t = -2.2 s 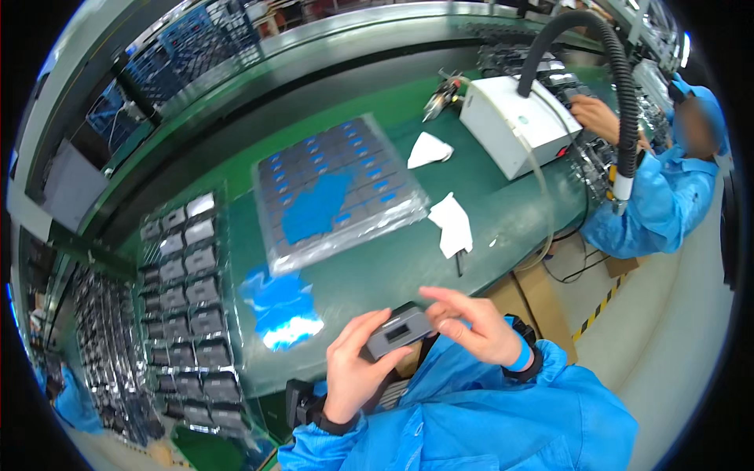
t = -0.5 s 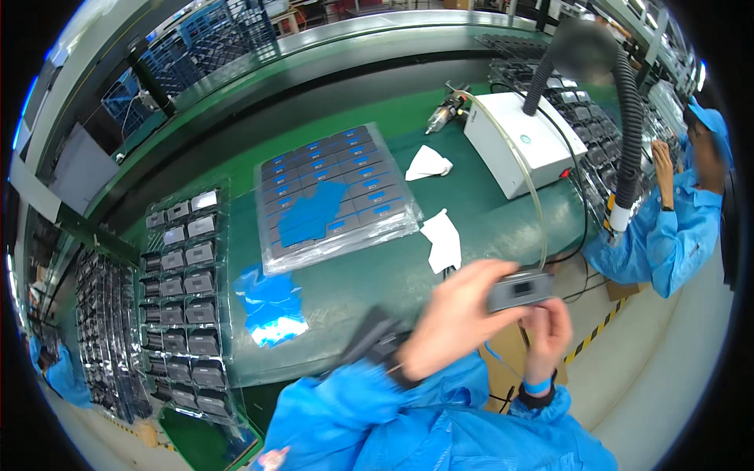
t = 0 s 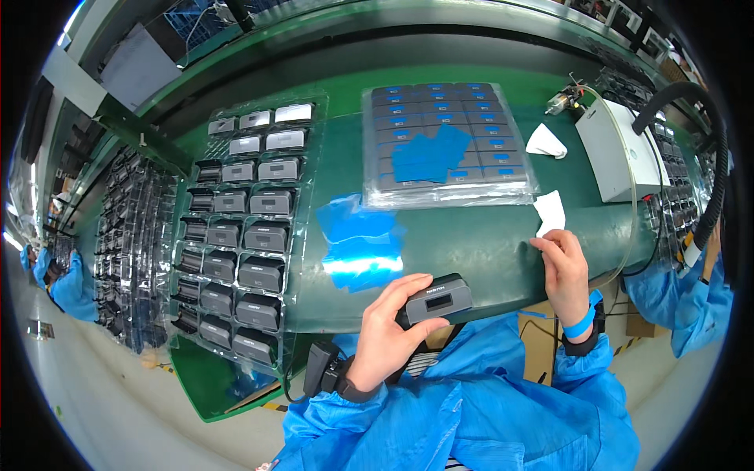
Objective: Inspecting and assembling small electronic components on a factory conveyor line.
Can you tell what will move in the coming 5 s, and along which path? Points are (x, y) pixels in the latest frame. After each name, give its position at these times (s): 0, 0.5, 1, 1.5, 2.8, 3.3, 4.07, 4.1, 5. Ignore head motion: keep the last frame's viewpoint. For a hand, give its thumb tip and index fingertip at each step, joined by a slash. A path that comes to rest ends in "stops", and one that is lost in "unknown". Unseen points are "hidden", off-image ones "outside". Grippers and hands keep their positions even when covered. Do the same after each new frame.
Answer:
grey plastic device housing: (438, 299) (463, 292) (460, 286) hidden (444, 277) (461, 255) (465, 269) (465, 270) (467, 278)
white wiping cloth: (549, 212) (549, 212) (549, 212) (549, 212) (555, 234) (560, 235) (559, 246) stops
black tweezers: (546, 261) (546, 261) (546, 261) (546, 261) hidden hidden (579, 318) (578, 319) (573, 296)
left hand: (442, 324)/(430, 279) (465, 318)/(462, 270) (463, 308)/(460, 264) unknown
right hand: (550, 256)/(539, 243) (555, 278)/(543, 262) (554, 273)/(545, 260) (562, 268)/(552, 251) (556, 256)/(562, 248) (553, 265)/(556, 256) (560, 311)/(574, 300) (558, 313)/(571, 303) (562, 283)/(571, 278)

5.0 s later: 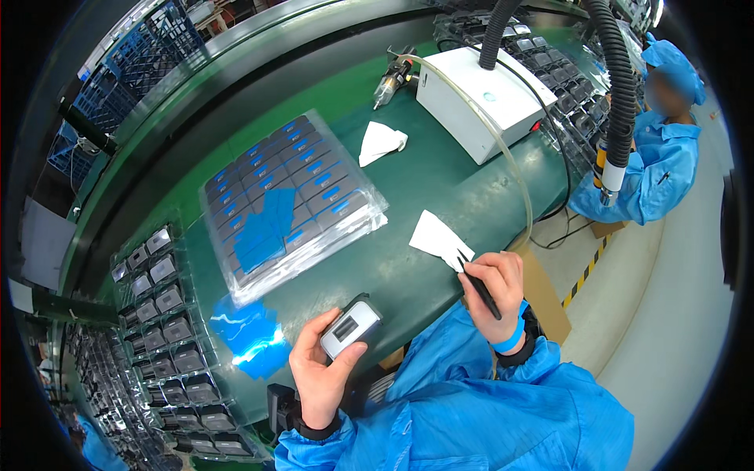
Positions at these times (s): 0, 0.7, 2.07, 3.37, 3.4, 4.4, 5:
grey plastic device housing: (350, 327) (419, 360) (396, 346) (380, 348) (380, 348) (370, 339) (330, 370)
white wiping cloth: (441, 240) (435, 305) (493, 285) (403, 344) (403, 348) (424, 205) (444, 219)
black tweezers: (479, 286) (476, 261) (524, 251) (454, 325) (454, 328) hidden (422, 235)
left hand: (366, 346)/(337, 312) (420, 381)/(428, 338) (408, 369)/(386, 326) (394, 367)/(368, 329) (394, 368)/(368, 328) (380, 356)/(353, 321) (351, 382)/(308, 354)
right hand: (465, 275)/(470, 269) (485, 265)/(473, 257) (497, 265)/(487, 255) (424, 348)/(419, 339) (424, 347)/(420, 337) (449, 229)/(430, 222) (291, 270)/(267, 248)

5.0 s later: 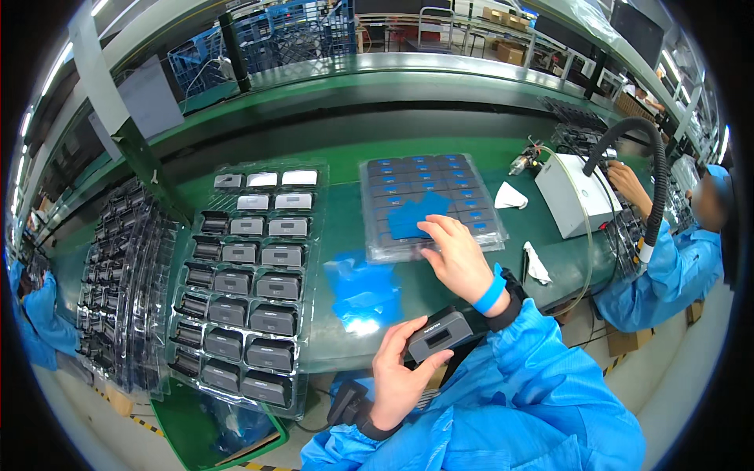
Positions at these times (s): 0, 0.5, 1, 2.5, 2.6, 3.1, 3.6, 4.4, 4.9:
grey plastic device housing: (438, 336) (442, 317) (446, 320) (446, 320) (446, 320) (442, 321) (437, 318) (446, 326) (445, 322)
thin dark faceplate: hidden (419, 237) (429, 229) hidden hidden (522, 283) (489, 300) (448, 329) (446, 324)
thin dark faceplate: hidden hidden (430, 240) hidden (445, 272) (441, 277) stops
blue backing film: hidden hidden (428, 238) (441, 283) (441, 288) stops
left hand: (446, 353)/(423, 318) (443, 334)/(427, 304) (430, 309)/(396, 278) (435, 266)/(430, 270) (441, 273)/(429, 275) (441, 351)/(428, 306) (439, 339)/(426, 300) (445, 346)/(434, 311) (448, 340)/(437, 304)
right hand: (428, 253)/(423, 227) (416, 249)/(416, 231) (444, 230)/(442, 223) (528, 304)/(532, 293) (538, 290)/(545, 283) (543, 287)/(544, 282) (517, 296)/(515, 292) (470, 320)/(471, 319) (469, 318)/(471, 316)

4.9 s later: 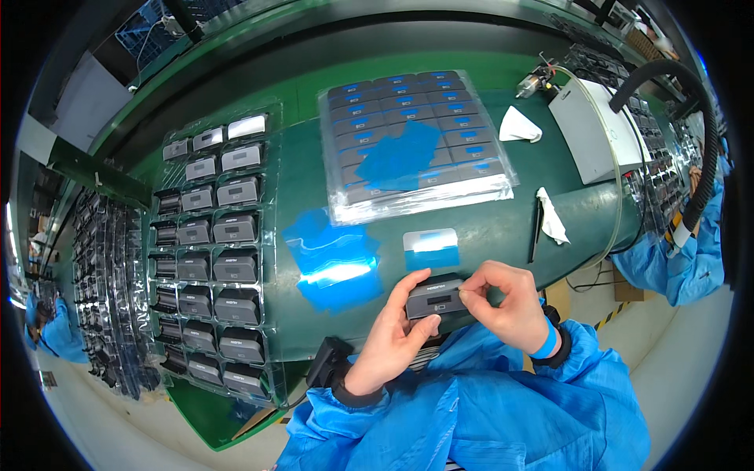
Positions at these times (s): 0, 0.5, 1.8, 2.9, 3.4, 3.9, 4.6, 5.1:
grey plastic device housing: (436, 297) (434, 292) (442, 298) (440, 291) (446, 291) (444, 293) (381, 321) (145, 211)
thin dark faceplate: (437, 301) (445, 346) (444, 303) (442, 299) (450, 295) (449, 298) (384, 343) (147, 217)
left hand: (440, 319)/(427, 271) (434, 316)/(427, 273) (447, 318)/(437, 278) (448, 311)/(433, 282) (421, 291)/(438, 278) (421, 295)/(435, 281) (379, 353)/(335, 317) (142, 224)/(131, 198)
right hand: (466, 294)/(468, 291) (481, 343)/(480, 341) (476, 294)/(478, 291) (464, 282)/(458, 297) (474, 276)/(461, 298) (471, 293)/(459, 302) (403, 337)/(396, 330) (405, 320)/(388, 313)

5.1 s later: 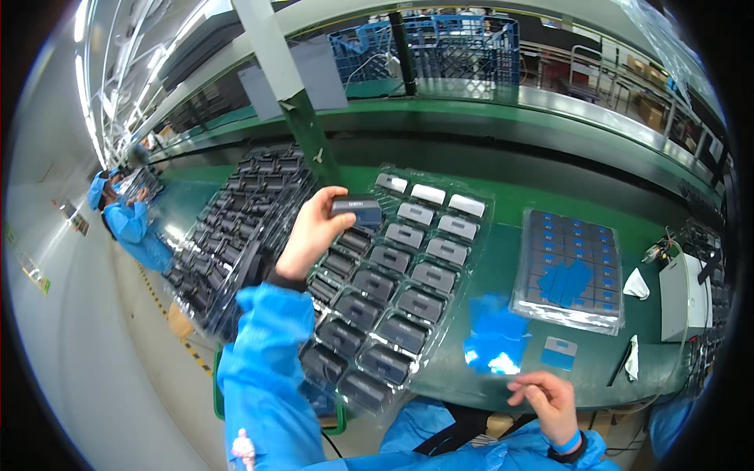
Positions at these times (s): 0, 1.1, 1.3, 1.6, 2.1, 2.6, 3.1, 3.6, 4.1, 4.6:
grey plastic device housing: (356, 212) (376, 199) stops
thin dark faceplate: (561, 346) (557, 350) (558, 342) (558, 356) (558, 382) (555, 412) (557, 398) (573, 378) (548, 385) (553, 390)
blue backing film: (558, 358) (551, 361) (551, 352) (551, 367) (550, 394) (546, 426) (530, 409) (494, 346) hidden hidden
grey plastic device housing: (366, 217) (366, 217) (366, 217) (366, 217) (366, 217) (366, 217) (366, 217) (366, 217) (357, 221) (339, 198)
left hand: (352, 220)/(349, 193) (384, 278)/(399, 252) (494, 406)/(509, 384) (539, 392)/(550, 373) (530, 394)/(528, 397) (557, 402)/(555, 405) (543, 392)/(538, 396) (497, 358)/(491, 328) (349, 219)/(353, 201) (342, 203)/(341, 182)
right hand: (528, 388)/(518, 380) (557, 376)/(570, 356) (556, 370)/(568, 349) (522, 427)/(544, 388) (568, 424)/(567, 414) (560, 408)/(557, 381) (565, 411)/(574, 389) (573, 398)/(586, 377) (555, 402)/(565, 383) (559, 405)/(570, 386)

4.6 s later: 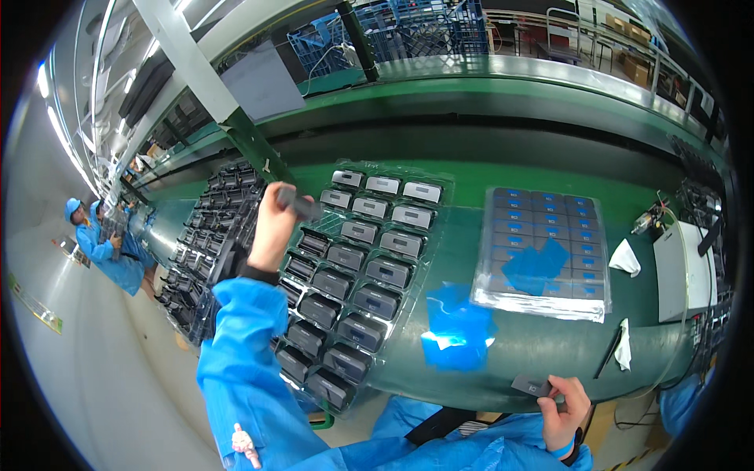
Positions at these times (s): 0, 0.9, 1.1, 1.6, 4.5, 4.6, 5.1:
thin dark faceplate: (531, 386) (595, 470) (603, 469) (611, 469) hidden hidden (530, 436)
grey plastic device housing: (297, 204) (658, 401) (665, 394) (673, 390) hidden hidden (531, 375)
left hand: (299, 209)/(296, 189) (654, 418)/(668, 388) (667, 413)/(676, 384) (671, 409)/(682, 376) unknown
right hand: (538, 402)/(550, 382) outside/(617, 456) outside/(623, 456) outside/(624, 458) (525, 443)/(543, 421) (526, 443)/(544, 421) (529, 452)/(556, 431)

